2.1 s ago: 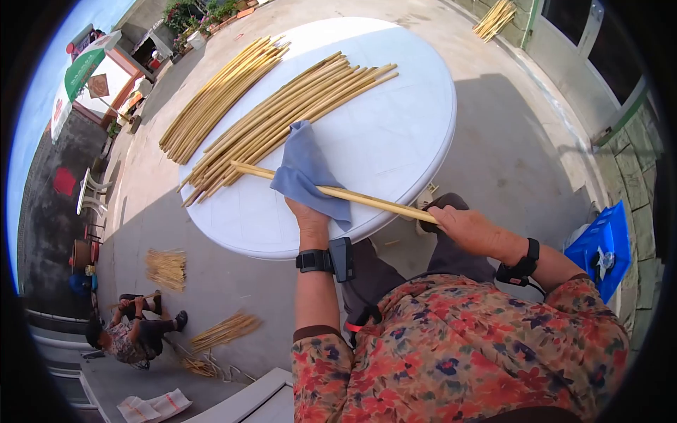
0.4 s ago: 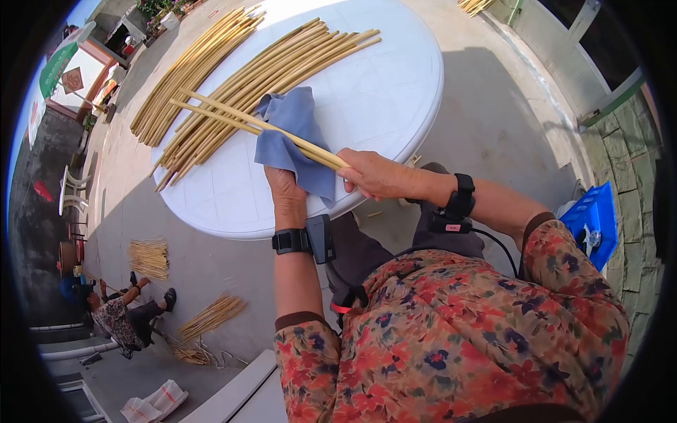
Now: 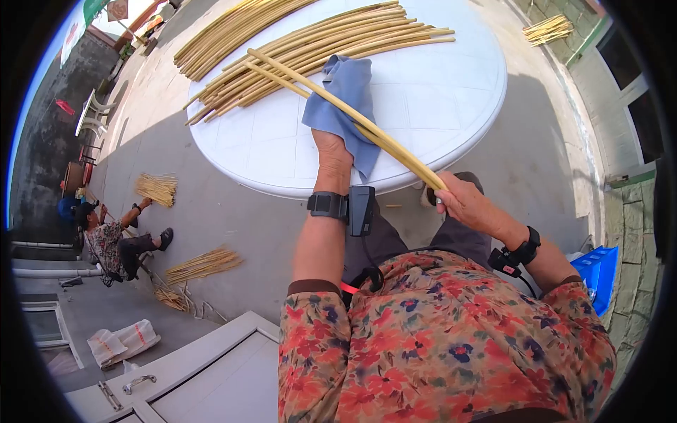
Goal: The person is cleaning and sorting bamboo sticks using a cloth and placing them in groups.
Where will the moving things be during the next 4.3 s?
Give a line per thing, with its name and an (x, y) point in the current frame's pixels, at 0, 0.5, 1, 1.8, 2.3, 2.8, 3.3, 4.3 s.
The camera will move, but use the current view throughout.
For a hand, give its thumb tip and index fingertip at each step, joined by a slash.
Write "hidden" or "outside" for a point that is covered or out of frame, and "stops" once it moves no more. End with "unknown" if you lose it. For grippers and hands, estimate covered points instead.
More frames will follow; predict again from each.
blue cloth: (344, 109) (337, 111) (356, 112) (348, 109) (338, 111) (366, 104) (372, 103) (372, 112)
pair of bamboo sticks: (349, 116) (420, 180) (397, 118) (331, 128) (421, 200) (422, 98) (316, 151) (288, 138)
left hand: (318, 95)/(328, 88) (313, 99)/(331, 92) (337, 99)/(341, 91) (328, 100)/(340, 94) (313, 105)/(328, 96) (347, 117)/(346, 110) (286, 169)/(280, 134) (288, 203)/(300, 200)
right hand: (430, 182)/(427, 182) (502, 254)/(497, 246) (503, 216)/(495, 222) (414, 177)/(405, 195) (505, 252)/(503, 253) (508, 219)/(505, 215) (438, 141)/(440, 134) (400, 84)/(403, 75)

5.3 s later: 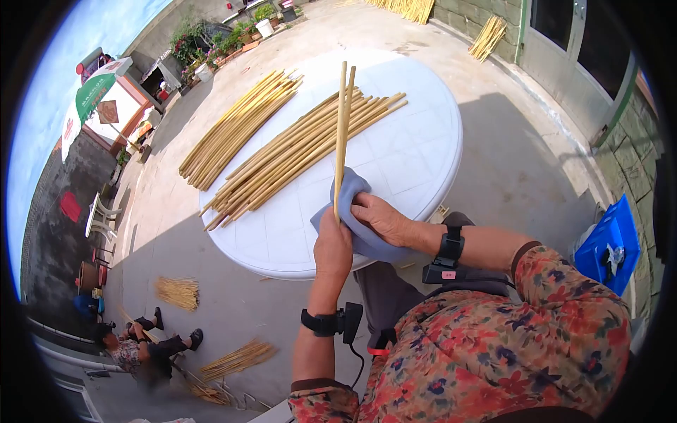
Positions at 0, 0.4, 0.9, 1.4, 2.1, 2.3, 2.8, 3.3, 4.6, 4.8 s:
blue cloth: (354, 215) (341, 204) (354, 215) (347, 201) (392, 140) (388, 156) (361, 203) (372, 163) (373, 184) (388, 170)
pair of bamboo sticks: (340, 196) (356, 199) (332, 198) (357, 193) (350, 247) (314, 227) (374, 184) (384, 213) (374, 212) (373, 231)
left hand: (344, 219)/(338, 206) (355, 228)/(343, 201) (338, 214)/(338, 219) (361, 214)/(358, 221) (337, 302)/(339, 304) (324, 290)/(331, 289) (369, 210)/(383, 219) (367, 255)/(378, 269) (368, 238)/(363, 225) (360, 266)/(356, 257)
right hand: (346, 199)/(339, 201) (352, 180)/(342, 189) (355, 184)/(340, 188) (365, 169)/(354, 175) (411, 105)/(401, 110) (399, 115)/(388, 123) (376, 165)/(368, 179) (389, 118)/(380, 130) (385, 148)/(381, 155) (400, 129)/(395, 138)

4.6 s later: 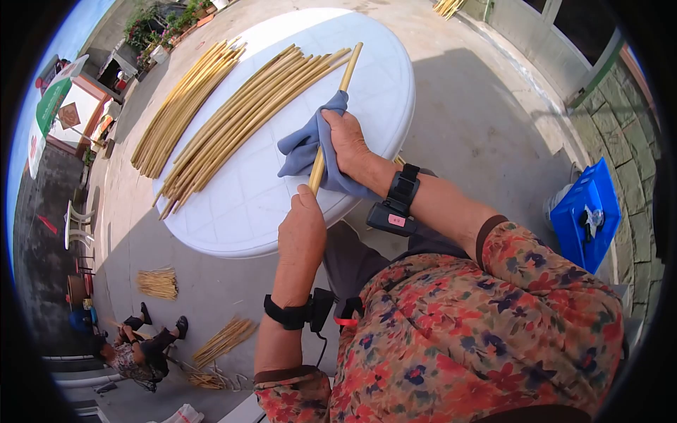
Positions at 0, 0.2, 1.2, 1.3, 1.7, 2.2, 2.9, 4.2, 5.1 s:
blue cloth: (317, 148) (334, 131) (305, 167) stops
pair of bamboo sticks: (315, 180) (317, 200) (277, 179) (281, 179) (329, 155) (345, 10) (340, 45) (344, 43) (350, 44)
left hand: (312, 208)/(304, 195) (306, 239)/(301, 230) (270, 228)/(268, 216) (272, 222)/(266, 210) (279, 198)/(279, 180) (309, 175)/(300, 154) unknown
right hand: (323, 108)/(320, 116) (340, 86)/(337, 95) (316, 155)/(300, 146) (334, 136)/(314, 127) (397, 109)/(382, 101) (399, 43)/(399, 33) (366, 47)/(368, 39) (388, 50)/(393, 45) (374, 93)/(368, 83)

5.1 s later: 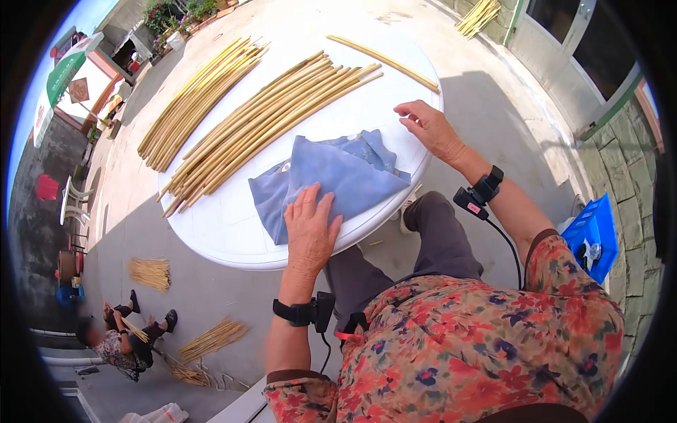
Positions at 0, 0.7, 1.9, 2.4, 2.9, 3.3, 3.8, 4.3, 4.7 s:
blue cloth: (328, 180) (328, 180) (328, 180) (331, 196) (322, 200) (328, 190) (318, 202) (314, 217) (313, 226)
pair of thin bamboo sticks: hidden (285, 138) (309, 158) (318, 138) (309, 166) (301, 167) (290, 164) (273, 179) (267, 182)
left hand: (332, 214)/(326, 195) (298, 216)/(293, 203) (305, 221)/(292, 212) (301, 225)/(293, 223) (286, 243)/(287, 247) (303, 222)/(298, 227) (275, 210)/(271, 211) (304, 234)/(312, 219) (295, 234)/(304, 228)
right hand: (407, 116)/(402, 105) (339, 95)/(332, 93) (382, 159)/(379, 149) (397, 178)/(393, 162) (389, 201)/(385, 190) (380, 203)/(376, 189) (370, 202)/(366, 190) (357, 215)/(352, 198) (349, 217)/(343, 197)

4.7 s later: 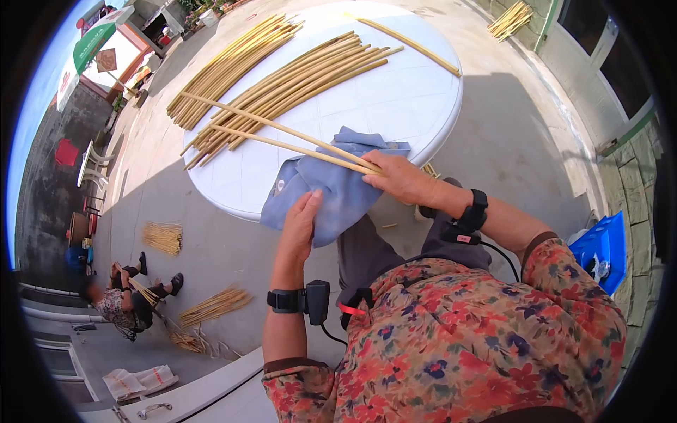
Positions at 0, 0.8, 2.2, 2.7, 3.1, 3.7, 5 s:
blue cloth: (330, 188) (320, 188) (316, 150) (316, 152) (336, 153) (337, 153) (300, 156)
pair of thin bamboo sticks: (290, 139) (282, 139) (269, 146) (300, 162) (302, 155) (284, 149) (373, 106)
left hand: (311, 191)/(321, 188) (291, 220)/(295, 219) (290, 146)/(298, 139) (281, 151)/(288, 143) (297, 147)/(302, 137) (303, 143)/(309, 134) (271, 161)/(283, 146)
right hand: (366, 180)/(362, 161) (362, 172)/(359, 159) (362, 188)/(356, 184) (388, 160)/(368, 185) (389, 155)/(372, 176) (376, 197)/(382, 186) (454, 179)/(447, 186)

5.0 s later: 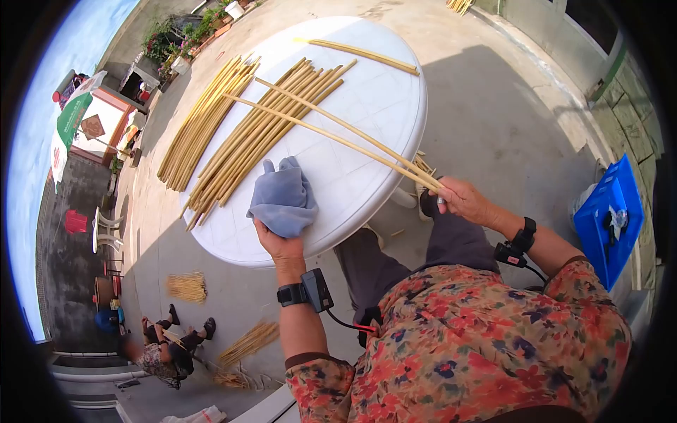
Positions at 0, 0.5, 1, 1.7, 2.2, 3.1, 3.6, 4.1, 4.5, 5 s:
blue cloth: (284, 198) (299, 197) (319, 187) (270, 195) (272, 195) (312, 192) (290, 192) (285, 183) (267, 203) (275, 218)
pair of thin bamboo sticks: (341, 131) (260, 167) (257, 192) (395, 209) (423, 112) (254, 188) (300, 210) (404, 206) (444, 134) (286, 220)
left hand: (257, 209)/(266, 191) (272, 200)/(286, 182) (292, 189)/(296, 180) (243, 204)/(249, 195) (242, 215)/(250, 198) (298, 195)/(301, 184) (271, 198)/(273, 187) (264, 190)/(268, 180) (245, 220)/(252, 206) (270, 277)/(265, 270)
right hand: (441, 185)/(436, 193) (343, 198)/(341, 206) (342, 214)/(350, 218) (504, 222)/(502, 217) (523, 207)/(521, 205) (342, 222)/(342, 229) (417, 227)/(414, 228) (513, 227)/(508, 220) (537, 207)/(534, 202) (422, 187)/(413, 180)

